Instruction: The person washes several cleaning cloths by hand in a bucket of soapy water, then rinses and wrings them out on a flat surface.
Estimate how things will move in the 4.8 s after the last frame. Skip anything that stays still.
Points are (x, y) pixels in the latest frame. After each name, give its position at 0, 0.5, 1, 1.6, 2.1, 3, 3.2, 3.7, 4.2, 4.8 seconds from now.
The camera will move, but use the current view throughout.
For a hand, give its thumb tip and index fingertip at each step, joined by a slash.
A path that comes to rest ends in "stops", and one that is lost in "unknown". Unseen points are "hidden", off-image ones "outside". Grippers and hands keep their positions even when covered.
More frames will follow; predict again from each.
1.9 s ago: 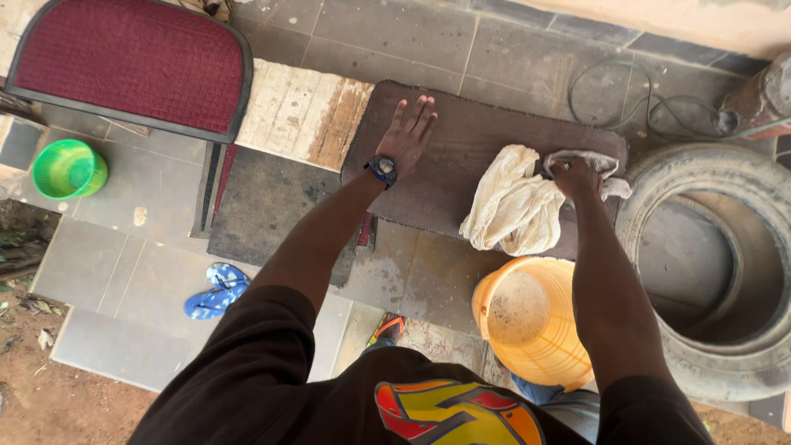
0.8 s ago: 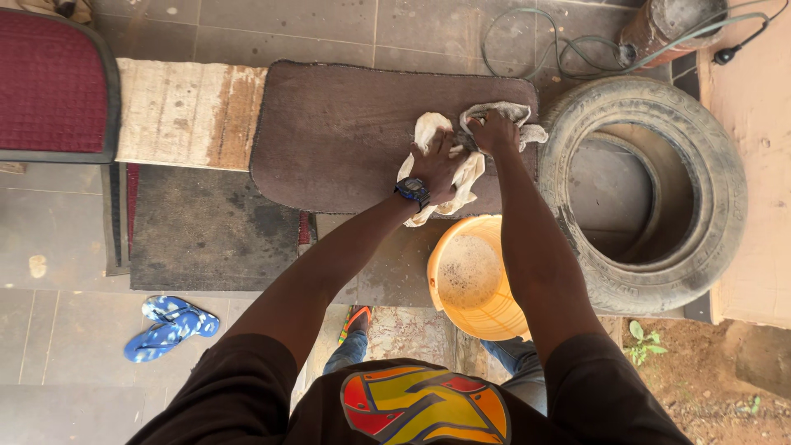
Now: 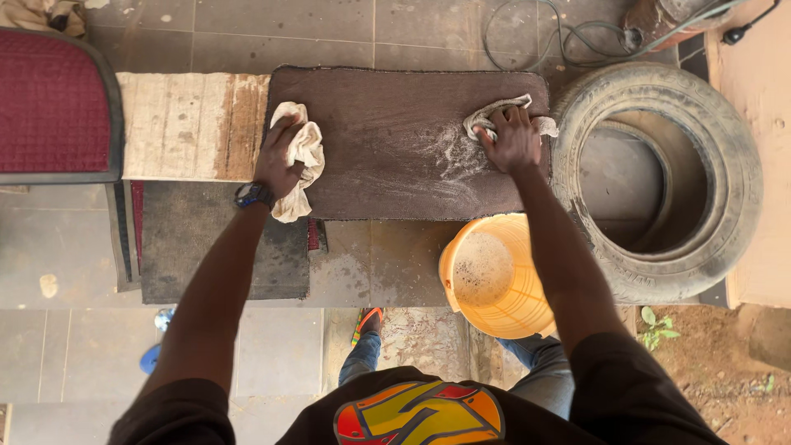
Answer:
small grey cloth: (507, 120) (393, 134) (478, 141) (416, 167) (394, 138) (441, 137) (367, 129) (312, 98) (384, 99) (298, 95)
right hand: (477, 130)/(495, 123) (361, 143)/(369, 145) (462, 159)/(476, 160) (385, 149)/(396, 155) (355, 124)/(363, 122) (431, 133)/(439, 139) (354, 129)/(357, 126) (273, 101)/(273, 82) (365, 81)/(376, 84) (263, 90)/(271, 79)

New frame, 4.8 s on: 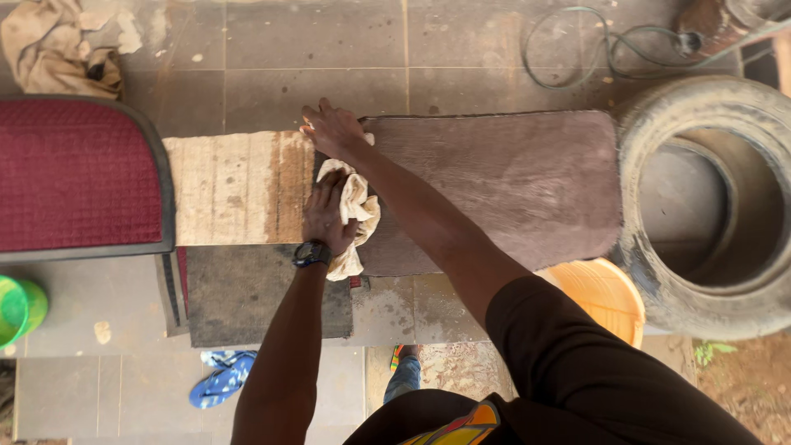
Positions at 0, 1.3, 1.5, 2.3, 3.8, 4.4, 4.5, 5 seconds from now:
large cream cloth: (352, 213) (345, 209) (345, 212) (345, 218) (356, 196) stops
small grey cloth: (339, 131) (547, 101) (502, 130) (557, 166) (571, 295) (578, 320) (569, 317) (569, 331)
left hand: (351, 217)/(343, 172) (342, 208)/(334, 168) (341, 207)/(333, 167) (339, 210)/(332, 170) (537, 274)/(517, 215) (579, 334)/(584, 322) (574, 343)/(582, 335) (595, 366)/(599, 355)
right hand: (303, 130)/(310, 115) (535, 126)/(546, 99) (502, 159)/(502, 132) (580, 178)/(569, 168) (596, 302)/(591, 288) (572, 325)/(550, 320) (566, 322)/(535, 318) (568, 310)/(562, 308)

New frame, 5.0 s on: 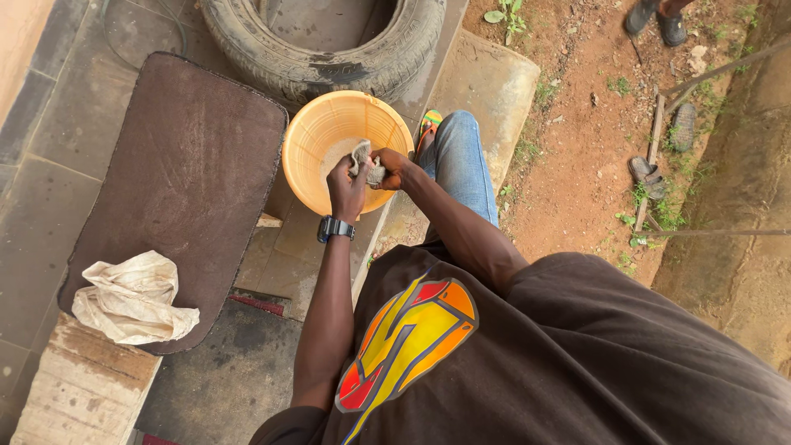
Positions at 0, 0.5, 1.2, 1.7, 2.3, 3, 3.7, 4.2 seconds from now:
small grey cloth: (367, 163) (362, 163) (346, 159) (355, 158) (352, 153) (349, 171) (359, 181) (359, 181)
left hand: (369, 163)/(366, 155) (327, 142)/(341, 146) (342, 132)/(348, 127) (337, 122)/(343, 151) (329, 123)/(338, 146) (349, 184)/(341, 184) (368, 200)/(366, 188) (364, 196)/(353, 187)
right hand: (362, 154)/(354, 158) (361, 159)/(358, 164) (358, 147)/(352, 176) (354, 149)/(364, 172) (351, 135)/(365, 153) (374, 167)/(377, 158) (365, 172)/(369, 169) (363, 177)/(366, 175)

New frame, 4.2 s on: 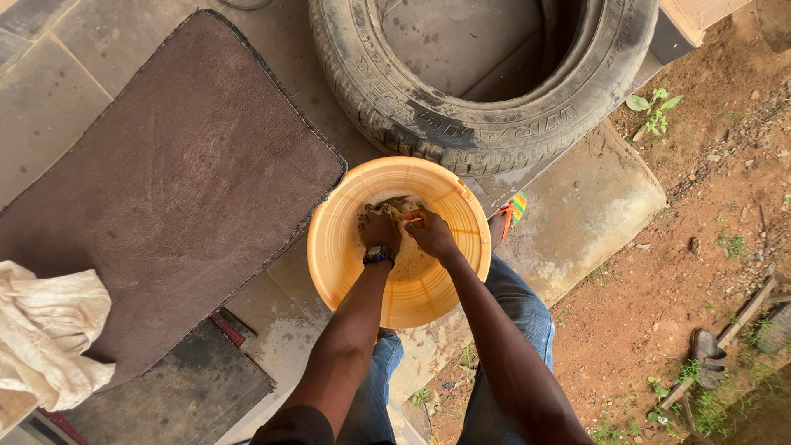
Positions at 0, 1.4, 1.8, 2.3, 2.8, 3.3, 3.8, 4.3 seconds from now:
small grey cloth: (395, 213) (395, 229) (402, 239) (400, 276) (372, 278) (373, 278) (380, 270) (390, 266)
left hand: (393, 228)/(385, 208) (410, 235)/(394, 219) (407, 229)/(391, 214) (401, 293)/(391, 273) (367, 260)/(337, 220) (368, 252)/(340, 233) (391, 287)/(368, 262) (387, 280)/(375, 261)
right hand: (403, 224)/(408, 219) (412, 216)/(417, 214) (412, 219)/(419, 215) (393, 238)/(399, 246) (380, 252)/(354, 276) (367, 283)/(363, 278) (380, 254)/(360, 261) (403, 229)/(377, 241)

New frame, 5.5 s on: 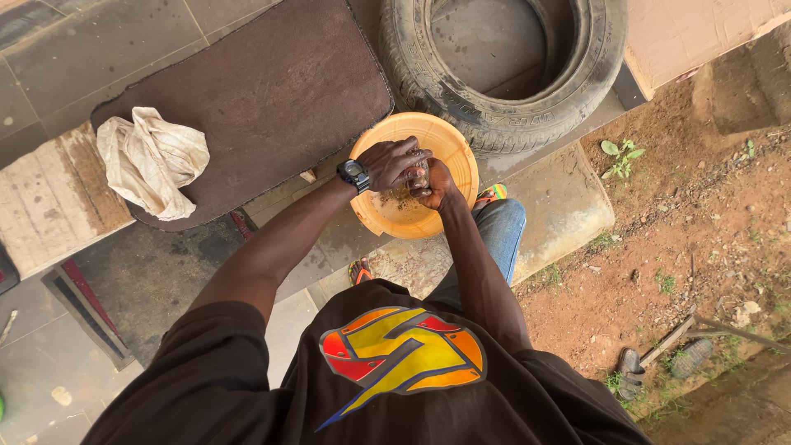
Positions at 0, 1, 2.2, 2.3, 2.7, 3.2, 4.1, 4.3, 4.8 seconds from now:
small grey cloth: (419, 176) (414, 158) (418, 171) (416, 171) (417, 161) (415, 159) (399, 134) (397, 128) (376, 131)
left hand: (415, 170)/(430, 150) (414, 151)/(400, 163) (423, 149)/(410, 152) (424, 151)/(409, 152) (419, 148)/(412, 161) (422, 153)/(410, 164) (397, 143)/(387, 129) (379, 135)/(377, 133) (342, 127)/(347, 126)
right hand: (421, 152)/(414, 160) (420, 153)/(423, 147) (427, 151)/(413, 162) (428, 150)/(414, 161) (426, 147)/(418, 158) (421, 147)/(419, 161) (409, 139)/(412, 132) (414, 126)/(419, 127) (412, 119)/(428, 124)

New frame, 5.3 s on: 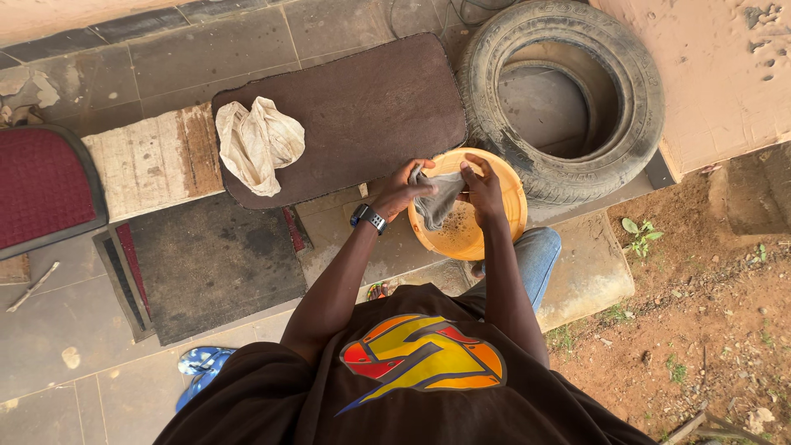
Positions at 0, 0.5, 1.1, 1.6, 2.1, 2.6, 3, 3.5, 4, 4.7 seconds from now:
large cream cloth: (258, 142) (258, 142) (258, 142) (258, 142) (244, 114) (243, 113) (169, 132) (159, 148) stops
small grey cloth: (438, 198) (422, 202) (427, 189) (369, 169) (309, 164) (287, 171) (265, 174) (293, 168) (352, 117) (372, 106)
left hand: (431, 184)/(431, 166) (410, 189)/(407, 172) (341, 164)/(336, 156) (302, 157)/(298, 150) (273, 127)/(212, 117) (265, 139)/(230, 123) (191, 154)/(144, 137) (226, 139)/(190, 128) (342, 121)/(345, 120) (321, 142)/(329, 121)
right hand: (467, 166)/(470, 163) (433, 207)/(449, 197) (454, 158)/(443, 157) (371, 134)/(374, 125) (295, 120)/(305, 127) (276, 119)/(266, 142) (244, 153)/(248, 139) (290, 144)/(285, 140) (357, 84)/(347, 76) (400, 152)/(394, 127)

